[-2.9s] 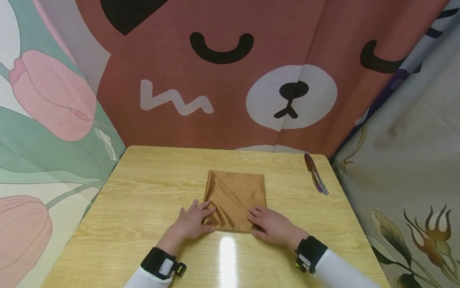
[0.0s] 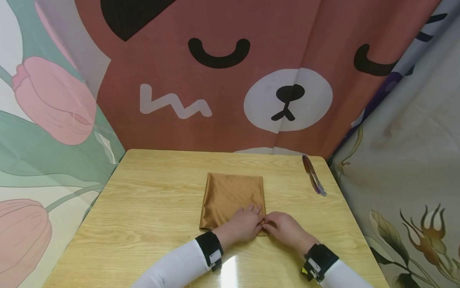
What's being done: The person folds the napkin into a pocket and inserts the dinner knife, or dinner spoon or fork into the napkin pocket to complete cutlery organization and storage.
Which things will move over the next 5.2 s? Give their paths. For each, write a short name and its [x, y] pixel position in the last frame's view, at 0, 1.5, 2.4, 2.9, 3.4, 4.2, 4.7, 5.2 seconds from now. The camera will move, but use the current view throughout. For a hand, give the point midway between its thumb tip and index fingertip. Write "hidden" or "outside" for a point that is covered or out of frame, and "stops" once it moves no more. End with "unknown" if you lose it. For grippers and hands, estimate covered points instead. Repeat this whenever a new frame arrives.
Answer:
left hand: [266, 222] [267, 206] [266, 210] [264, 204] [255, 194] [243, 184] [235, 179] [229, 175]
right hand: [265, 226] [259, 241] unknown

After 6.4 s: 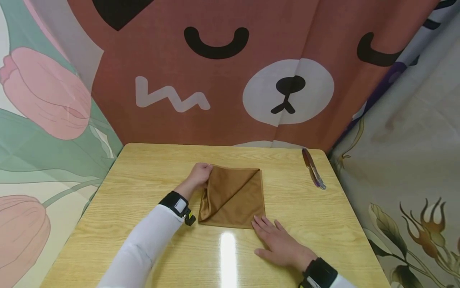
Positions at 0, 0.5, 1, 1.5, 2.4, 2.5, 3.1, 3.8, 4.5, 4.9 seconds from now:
left hand: [214, 170] [212, 171] [210, 170] [209, 172] [208, 172] [208, 172] [233, 184] [218, 200] [214, 205] [214, 206]

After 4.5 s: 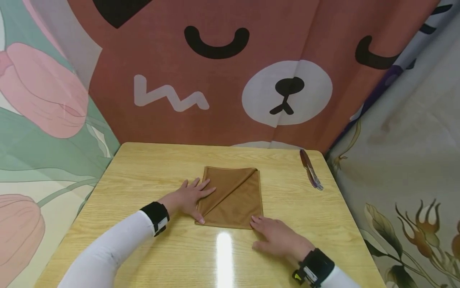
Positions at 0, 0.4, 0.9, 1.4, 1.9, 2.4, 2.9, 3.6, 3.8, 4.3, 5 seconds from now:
right hand: [253, 234] [243, 222] [220, 192] [234, 182] [241, 179] stops

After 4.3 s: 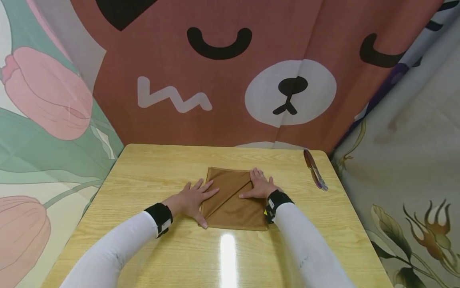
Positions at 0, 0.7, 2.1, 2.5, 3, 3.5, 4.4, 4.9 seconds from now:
left hand: [215, 208] [217, 205] [215, 172] [213, 174] [214, 170] [217, 166] [217, 171] [219, 167]
right hand: [248, 182] [247, 183] [201, 219] [201, 221] [202, 219] [207, 221] [208, 224] [211, 223]

